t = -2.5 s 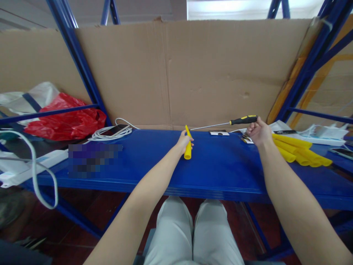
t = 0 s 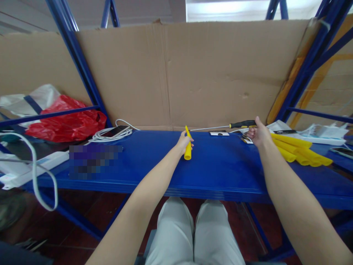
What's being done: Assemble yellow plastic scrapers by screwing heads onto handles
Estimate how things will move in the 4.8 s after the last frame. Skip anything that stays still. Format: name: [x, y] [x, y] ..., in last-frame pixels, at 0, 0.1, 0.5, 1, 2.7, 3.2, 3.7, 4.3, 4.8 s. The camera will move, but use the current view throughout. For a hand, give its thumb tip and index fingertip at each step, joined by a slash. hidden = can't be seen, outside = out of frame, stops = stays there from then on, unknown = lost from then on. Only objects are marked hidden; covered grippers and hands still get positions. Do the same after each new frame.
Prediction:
long screwdriver with black and yellow handle: [231, 125] [231, 124] [232, 125] [231, 127] hidden [233, 129] [231, 134] [224, 141] [230, 144]

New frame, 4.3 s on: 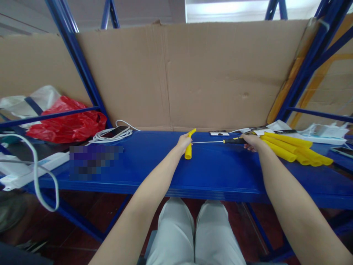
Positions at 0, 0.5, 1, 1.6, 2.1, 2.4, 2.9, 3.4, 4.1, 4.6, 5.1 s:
yellow plastic scraper: [189, 146] [189, 146] [189, 144] [189, 145] [191, 145] [191, 145] [190, 145] [182, 139] [176, 133] [178, 134] [191, 139]
black and white cardboard sleeve: [220, 133] [220, 133] [220, 133] [220, 133] [220, 133] [218, 134] [217, 129] [205, 128] [197, 131] [193, 134] [192, 132]
left hand: [191, 141]/[192, 134] [192, 141]/[187, 133] [192, 140]/[188, 135] [192, 140]/[191, 136] [192, 141]/[190, 137] [192, 140]/[189, 136] [192, 140]/[190, 136] [180, 134]/[177, 131] [175, 129]/[169, 129] [185, 133]/[177, 128] unknown
right hand: [240, 136]/[241, 142] [242, 137]/[245, 145] [243, 139]/[252, 139] [226, 138]/[230, 137] [217, 135]/[225, 133] [218, 135]/[227, 134] [218, 130]/[225, 132] [208, 130]/[212, 131] [201, 134]/[205, 133] [198, 137]/[204, 135] [199, 133]/[204, 133]

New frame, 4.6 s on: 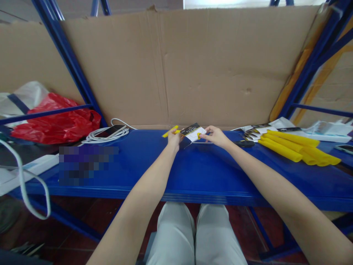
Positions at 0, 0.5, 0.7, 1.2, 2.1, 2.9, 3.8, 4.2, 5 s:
yellow plastic scraper: [176, 132] [191, 138] [198, 141] [198, 146] [200, 145] [200, 145] [205, 150] [205, 150] [200, 152]
black and white cardboard sleeve: [192, 133] [192, 131] [191, 130] [194, 128] [198, 125] [201, 125] [200, 131] stops
right hand: [198, 136]/[204, 134] [199, 133]/[204, 132] [198, 135]/[205, 134] [200, 132]/[209, 133] [202, 128]/[212, 131] [204, 126]/[213, 132] [206, 132]/[213, 127] [207, 134]/[211, 128] [208, 133]/[209, 129]

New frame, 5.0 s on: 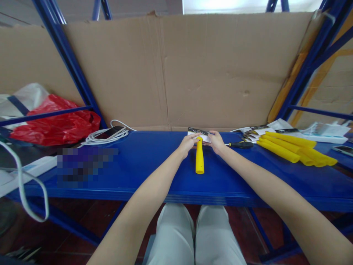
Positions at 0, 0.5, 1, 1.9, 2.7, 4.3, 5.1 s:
yellow plastic scraper: [200, 153] [205, 156] [206, 156] [206, 154] [211, 157] hidden hidden
black and white cardboard sleeve: [199, 134] [197, 138] [197, 139] [191, 137] [191, 138] hidden hidden
left hand: [199, 141]/[202, 133] [192, 136]/[191, 133] [193, 136]/[192, 137] [185, 135]/[184, 134] [184, 133]/[184, 134] [185, 137]/[186, 136] [187, 139]/[189, 138]
right hand: [207, 135]/[208, 130] [207, 137]/[205, 131] [204, 134]/[204, 132] [192, 141]/[195, 133] [195, 145]/[189, 142] unknown

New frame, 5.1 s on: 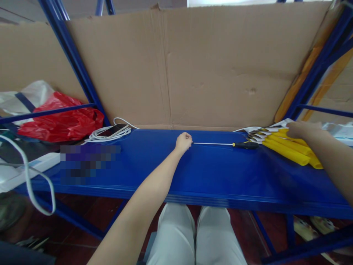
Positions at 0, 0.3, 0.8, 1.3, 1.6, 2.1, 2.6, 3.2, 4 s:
long screwdriver with black and yellow handle: [234, 145] [234, 145] [233, 144] [240, 147] [243, 148] [250, 147] stops
left hand: [190, 138]/[192, 137] [198, 141]/[202, 141] [204, 148]/[207, 149] [204, 148]/[208, 147] [204, 147]/[207, 144] [204, 148]/[207, 144] [204, 148]/[207, 144] [205, 150]/[207, 148] [162, 142]/[159, 133]
right hand: [287, 128]/[287, 128] [277, 125]/[278, 125] [237, 147]/[230, 143] [246, 150]/[239, 143] [245, 151]/[242, 143] [247, 151]/[246, 147] [250, 151]/[251, 148] [247, 146]/[248, 143] [246, 145]/[246, 144]

